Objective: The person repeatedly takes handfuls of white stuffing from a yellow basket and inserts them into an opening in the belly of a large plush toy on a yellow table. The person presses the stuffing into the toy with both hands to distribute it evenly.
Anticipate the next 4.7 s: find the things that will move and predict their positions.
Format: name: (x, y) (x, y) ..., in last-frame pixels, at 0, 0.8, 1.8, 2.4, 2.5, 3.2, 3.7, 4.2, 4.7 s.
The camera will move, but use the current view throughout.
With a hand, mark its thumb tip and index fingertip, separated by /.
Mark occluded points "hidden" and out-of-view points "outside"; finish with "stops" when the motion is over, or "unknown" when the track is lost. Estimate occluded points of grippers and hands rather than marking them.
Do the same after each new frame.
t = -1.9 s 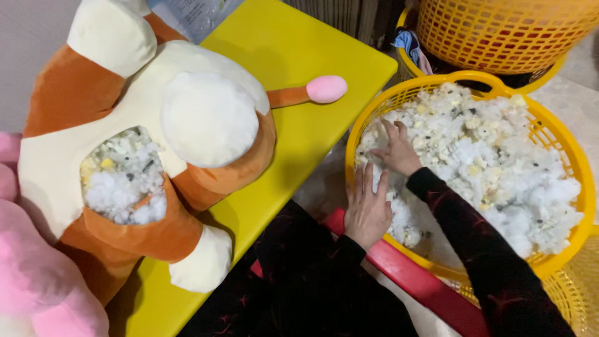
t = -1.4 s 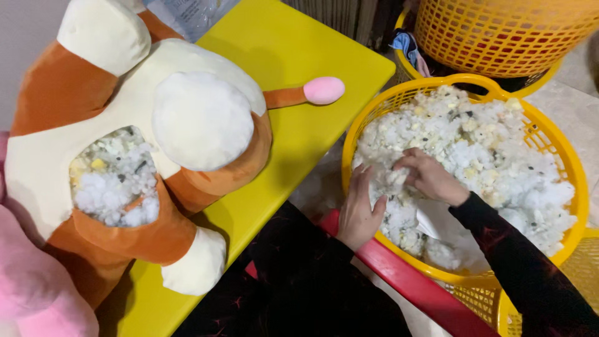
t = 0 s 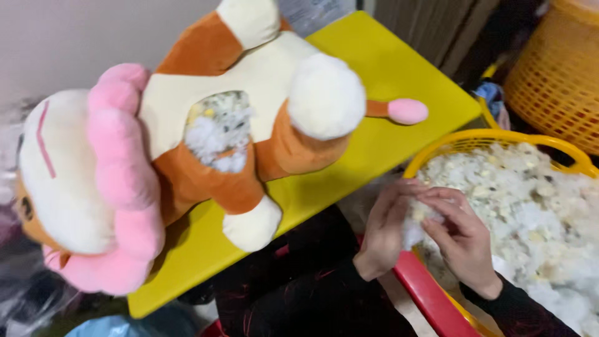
plush lion toy with pink mane: (201, 131) (229, 128) (226, 125) (221, 130) (220, 130) (201, 124) (201, 124) (201, 124) (210, 127)
handful of white stuffing: (418, 220) (208, 138) (212, 126) (217, 125) hidden hidden hidden hidden hidden
handful of white stuffing: hidden hidden hidden hidden hidden hidden (443, 190) (393, 197) (207, 116)
left hand: (407, 201)/(422, 188) (202, 151)/(173, 123) (236, 161)/(210, 129) (226, 150)/(209, 122) (224, 151)/(210, 118) (446, 246)/(450, 215) (437, 239)/(438, 206) (390, 216)/(388, 190) (207, 133)/(206, 116)
right hand: (424, 222)/(422, 197) (234, 161)/(218, 133) (234, 147)/(214, 123) (235, 143)/(219, 118) (260, 166)/(242, 137) (439, 204)/(450, 171) (449, 191)/(451, 184) (400, 200)/(388, 181) (221, 117)/(211, 106)

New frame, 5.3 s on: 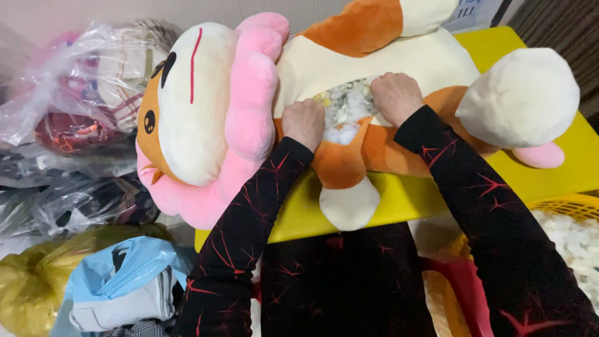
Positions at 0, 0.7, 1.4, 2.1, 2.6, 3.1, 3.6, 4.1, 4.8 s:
left hand: (313, 113)/(314, 117) (330, 107)/(332, 101) (347, 126)/(333, 111) (321, 84)/(311, 58) (322, 99)/(319, 70) (342, 113)/(334, 99) (333, 115)/(330, 111) (305, 106)/(303, 105) (355, 157)/(360, 138)
right hand: (380, 95)/(383, 97) (376, 144)/(362, 101) (371, 155)/(376, 134) (333, 122)/(336, 119) (362, 110)/(360, 102) (374, 91)/(365, 77) (366, 103)/(359, 87) (351, 118)/(379, 125) (415, 155)/(405, 135)

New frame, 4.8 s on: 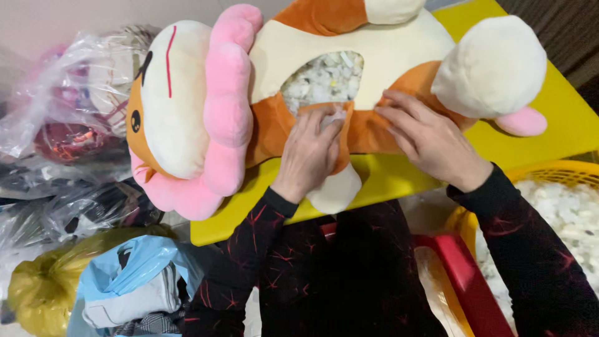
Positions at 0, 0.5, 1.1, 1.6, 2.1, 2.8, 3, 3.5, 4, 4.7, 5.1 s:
plush lion toy with pink mane: (309, 89) (306, 87) (299, 77) (315, 74) (307, 71) (312, 80) (304, 81) stops
handful of white stuffing: hidden hidden hidden hidden hidden hidden hidden hidden outside outside (542, 240)
left hand: (336, 139)/(339, 120) (338, 174)/(331, 117) (332, 103)/(333, 74) (283, 83)/(279, 59) (329, 82)/(329, 77) (348, 99)/(357, 71) (429, 158)/(442, 138) (555, 300)/(575, 284) (544, 299)/(562, 285) (589, 309)/(595, 285) (551, 259)/(530, 198)
right hand: (395, 133)/(384, 113) (415, 166)/(411, 149) (393, 170)/(390, 153) (349, 75)/(365, 72) (341, 95)/(344, 73) (390, 134)/(385, 106) (531, 216)/(526, 181) (597, 327)/outside outside outside (554, 251)/(555, 231)

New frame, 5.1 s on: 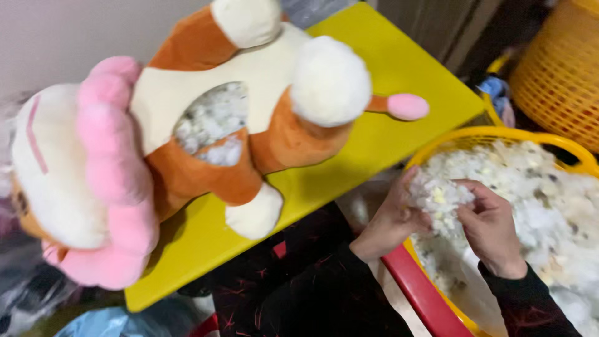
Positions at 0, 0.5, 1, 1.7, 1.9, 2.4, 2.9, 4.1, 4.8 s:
plush lion toy with pink mane: (197, 122) (197, 122) (217, 110) (222, 110) (212, 110) (209, 110) (209, 110) (209, 110) (215, 115)
handful of white stuffing: (438, 199) (256, 135) (214, 96) hidden hidden hidden hidden hidden hidden
handful of white stuffing: hidden hidden hidden hidden hidden hidden (520, 221) (261, 131) (216, 116)
left hand: (434, 218)/(415, 167) (224, 148)/(225, 128) (199, 122)/(192, 88) (229, 135)/(221, 145) (219, 126)/(218, 123) (414, 210)/(426, 195) (459, 240)/(469, 227) (239, 141)/(245, 125) (201, 127)/(204, 127)
right hand: (455, 205)/(452, 186) (279, 135)/(278, 121) (243, 101)/(228, 85) (243, 126)/(262, 128) (246, 131)/(233, 108) (501, 187)/(501, 174) (499, 235)/(518, 209) (282, 136)/(284, 128) (228, 115)/(226, 109)

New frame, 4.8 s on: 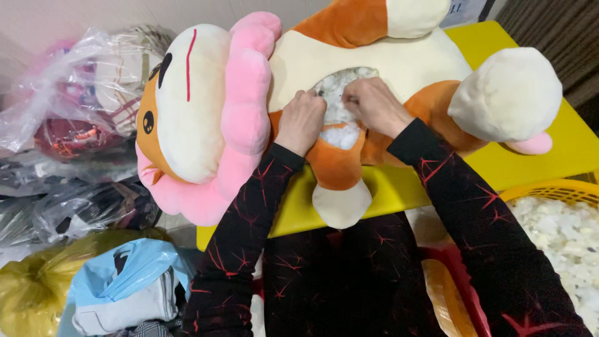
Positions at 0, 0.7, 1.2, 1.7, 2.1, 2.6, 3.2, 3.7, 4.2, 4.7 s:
handful of white stuffing: hidden hidden hidden hidden hidden (581, 282) outside outside (526, 230) (349, 76)
left hand: (316, 108)/(318, 108) (312, 152)/(318, 114) (310, 142)/(318, 125) (512, 269)/(537, 258) (549, 327)/(565, 302) (544, 322)/(567, 296) outside outside (510, 220)/(506, 194) (322, 87)/(331, 62)
right hand: (349, 104)/(348, 98) (371, 133)/(359, 119) (376, 130)/(352, 106) outside (585, 265)/outside (595, 288)/(591, 280) outside outside (514, 249)/(533, 199) (362, 82)/(358, 61)

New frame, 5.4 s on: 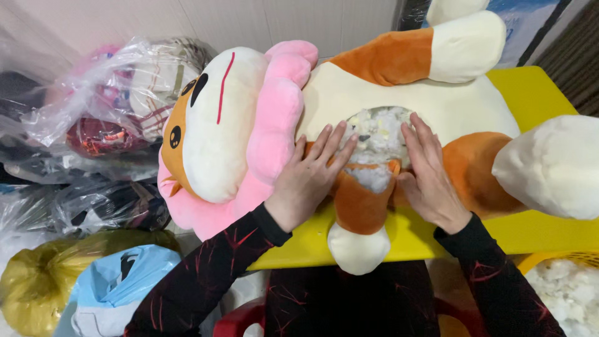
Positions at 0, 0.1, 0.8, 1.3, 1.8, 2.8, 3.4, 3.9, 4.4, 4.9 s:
left hand: (331, 170)/(352, 134) (336, 168)/(360, 135) (330, 173)/(325, 168) (338, 167)/(357, 138) (326, 171)/(319, 172) (363, 161)/(347, 160) (483, 262)/(518, 250) outside outside outside
right hand: (402, 177)/(402, 123) (400, 186)/(391, 132) (377, 179)/(392, 172) (390, 201)/(376, 130) (397, 179)/(402, 166) (403, 177)/(397, 172) (564, 322)/(561, 271) outside outside outside

